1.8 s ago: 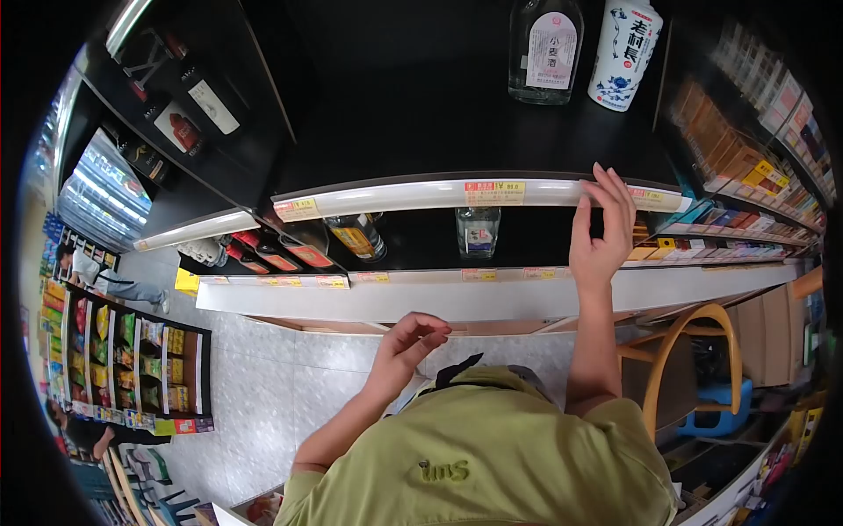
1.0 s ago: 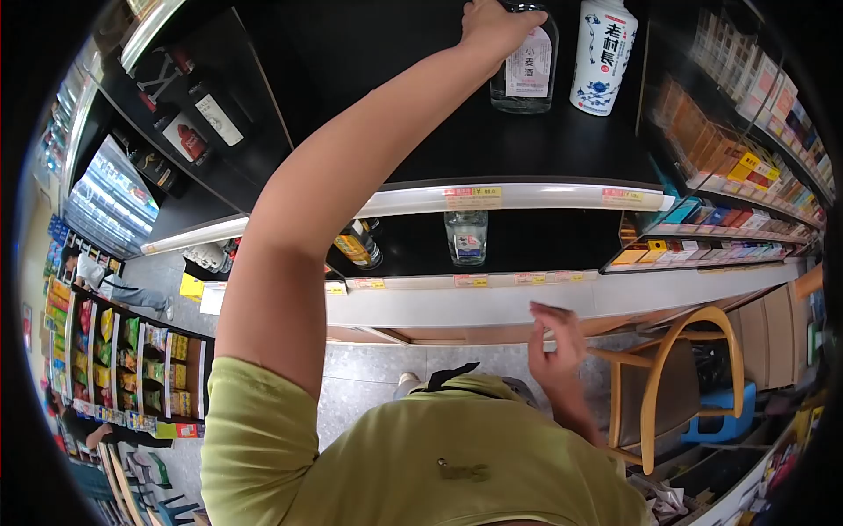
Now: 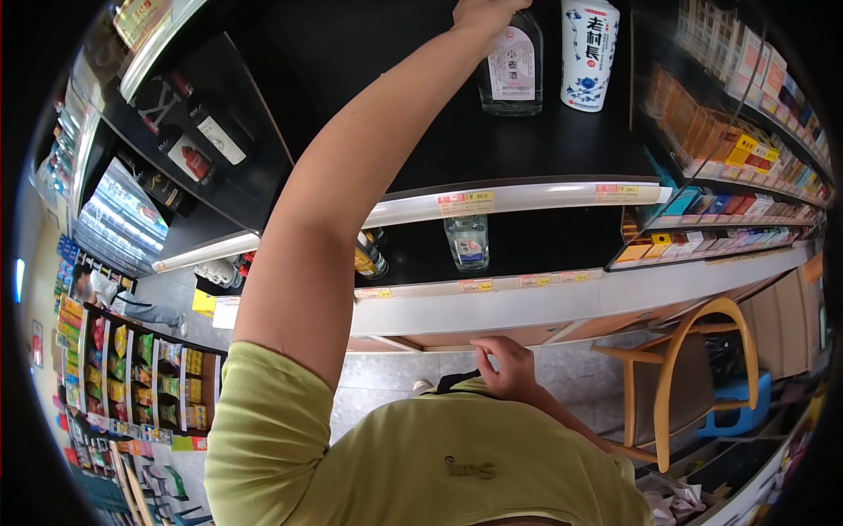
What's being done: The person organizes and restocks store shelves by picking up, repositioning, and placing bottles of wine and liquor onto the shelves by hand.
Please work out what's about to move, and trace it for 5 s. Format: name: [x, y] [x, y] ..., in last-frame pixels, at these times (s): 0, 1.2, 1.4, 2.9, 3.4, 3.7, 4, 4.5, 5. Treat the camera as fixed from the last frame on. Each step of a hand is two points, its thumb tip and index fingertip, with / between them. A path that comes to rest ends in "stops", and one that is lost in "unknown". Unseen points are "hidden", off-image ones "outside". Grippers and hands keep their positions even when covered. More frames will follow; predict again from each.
clear glass liquor bottle with pale pink label: [511, 62] [507, 70] [506, 70] [510, 79] [510, 79] [512, 79] [502, 80] [490, 81] [487, 74]
left hand: outside [523, 3]/[513, 5] [521, 4]/[513, 9] [521, 18]/[521, 14] [521, 18]/[521, 14] outside/[521, 4] [523, 2]/[518, 5] outside/[478, 16] [351, 237]/[375, 207]
right hand: [480, 352]/[479, 344] [472, 355]/[471, 351] [471, 356]/[470, 352] [473, 356]/[473, 352] [472, 357]/[473, 354] [476, 356]/[477, 353] [478, 356]/[478, 352] [513, 316]/[512, 303] outside/[464, 4]

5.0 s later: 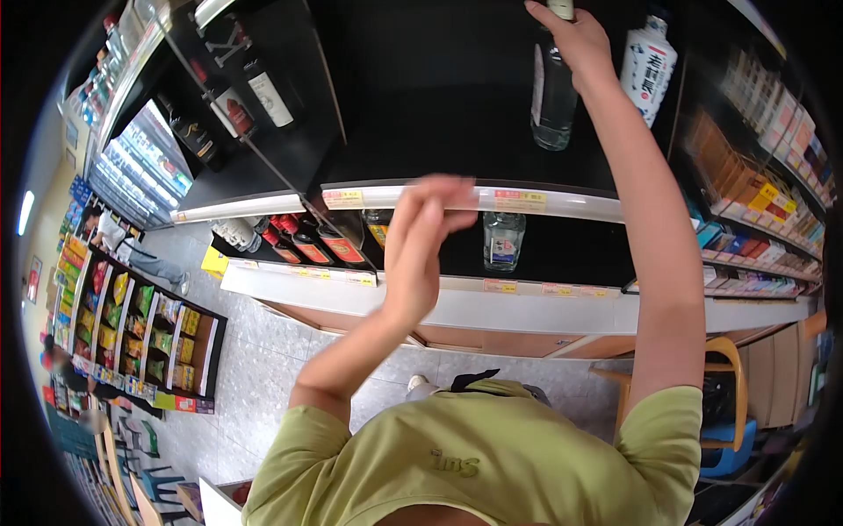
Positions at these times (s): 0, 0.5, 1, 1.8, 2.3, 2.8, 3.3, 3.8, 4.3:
clear glass liquor bottle with pale pink label: [555, 87] [556, 96] [663, 194] [591, 273] [569, 251] [560, 247] [559, 245] [555, 247] [558, 253]
left hand: [433, 205]/[453, 184] [370, 340]/[374, 330] [428, 343]/[433, 339] [449, 353]/[450, 352] stops
right hand: [533, 8]/[549, 19] [557, 13]/[568, 16] [775, 204]/[756, 183] [594, 255]/[601, 256] [567, 231]/[572, 231] [559, 220]/[562, 222] [562, 211]/[564, 204] [558, 209]/[567, 207] [562, 217]/[567, 217]

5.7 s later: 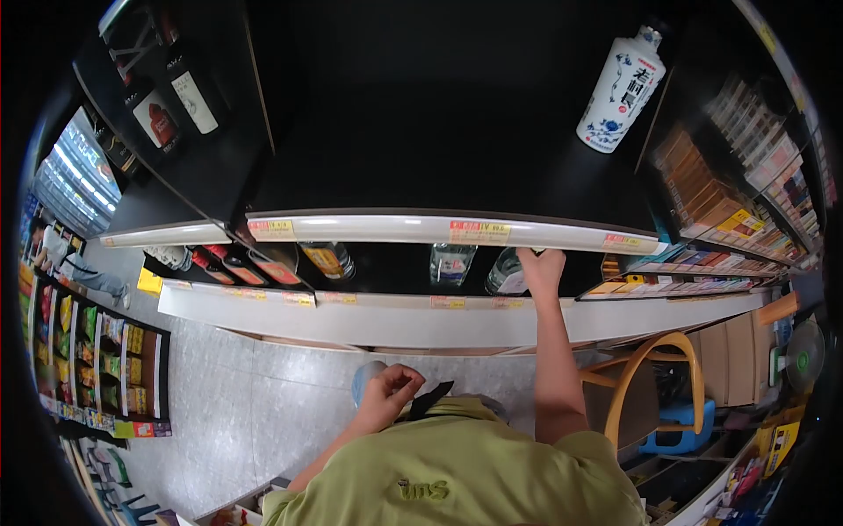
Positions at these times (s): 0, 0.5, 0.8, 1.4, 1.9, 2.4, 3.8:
white liquor bottle with blue floral pattern: [622, 92] [622, 92] [622, 92] [609, 92] [620, 102] [676, 172] [603, 277]
left hand: [417, 383]/[419, 381] [429, 378]/[431, 376] [430, 376]/[432, 374] [406, 389]/[408, 387] [399, 391]/[402, 391] [404, 391]/[405, 390] [408, 399]/[408, 400]
right hand: [518, 241]/[528, 232] [530, 268]/[559, 246] [588, 276]/[626, 252] [630, 26]/[654, 47] [641, 50]/[660, 66] [772, 238]/[765, 213] [628, 290]/[628, 287]

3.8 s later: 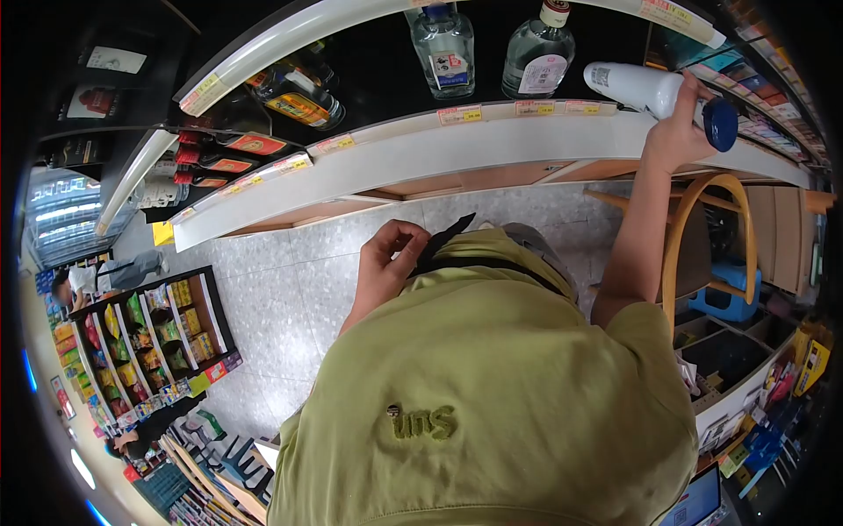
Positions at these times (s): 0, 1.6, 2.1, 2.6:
white liquor bottle with blue floral pattern: [645, 91] [602, 58] [596, 53] [595, 51]
right hand: [691, 77]/[690, 75] [619, 19]/[630, 27] [607, 10]/[625, 23] [610, 6]/[623, 7]

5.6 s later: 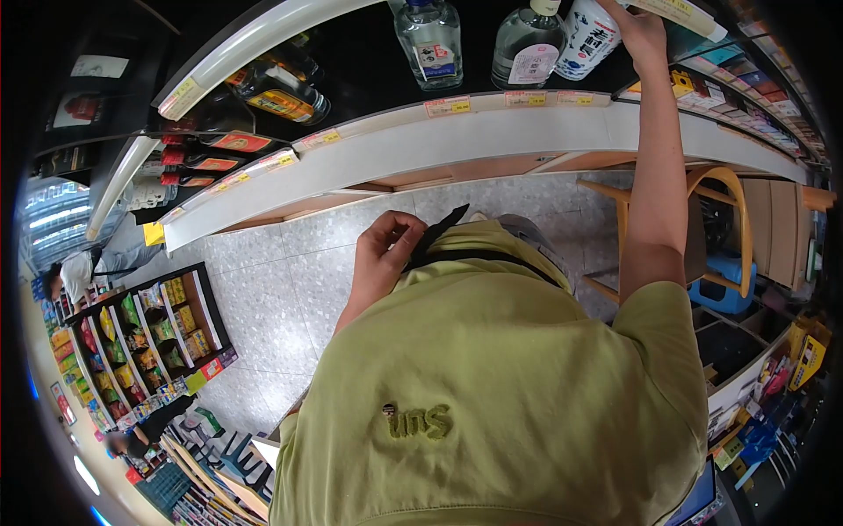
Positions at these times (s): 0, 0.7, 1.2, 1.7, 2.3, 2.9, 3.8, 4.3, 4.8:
left hand: [417, 229]/[421, 228] [419, 228]/[422, 227] [420, 227]/[423, 226] [420, 227]/[422, 225] [419, 225]/[421, 225] [420, 218]/[423, 219] [434, 218]/[436, 219] [443, 226]/[443, 225] [431, 238]/[434, 238]
right hand: outside outside outside outside outside [611, 0]/outside [616, 11]/[627, 3] [628, 41]/[653, 37] [638, 91]/[641, 79]

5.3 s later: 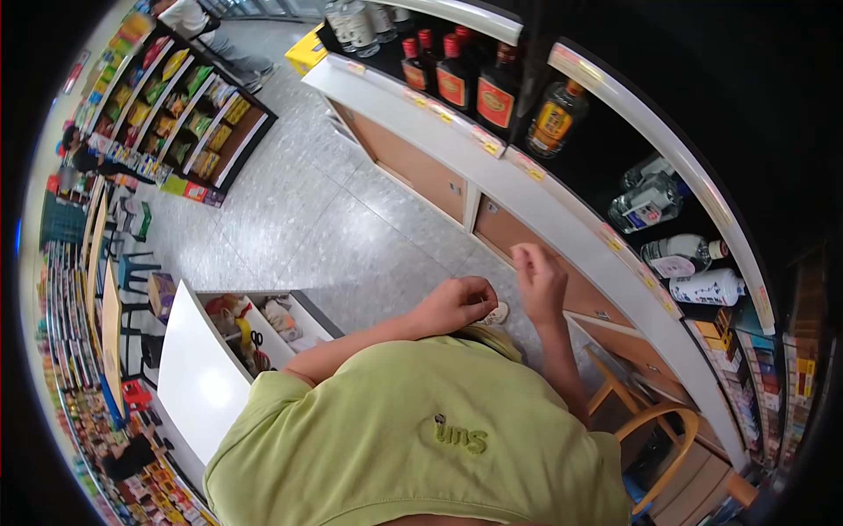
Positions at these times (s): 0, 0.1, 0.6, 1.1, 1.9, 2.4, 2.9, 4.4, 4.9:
left hand: [491, 307]/[491, 308] [471, 306]/[471, 306] [389, 302]/[391, 304] [409, 262]/[412, 262] [298, 215]/[303, 216] [273, 209]/[278, 209] [289, 173]/[294, 174] [315, 81]/[320, 82] [289, 27]/[291, 19]
right hand: [529, 251]/[524, 253] [487, 261]/[490, 258] [428, 280]/[433, 272] [436, 257]/[439, 250] [330, 210]/[332, 201] [313, 201]/[319, 193] [322, 172]/[328, 164] [315, 64]/[316, 57] [304, 28]/[303, 18]

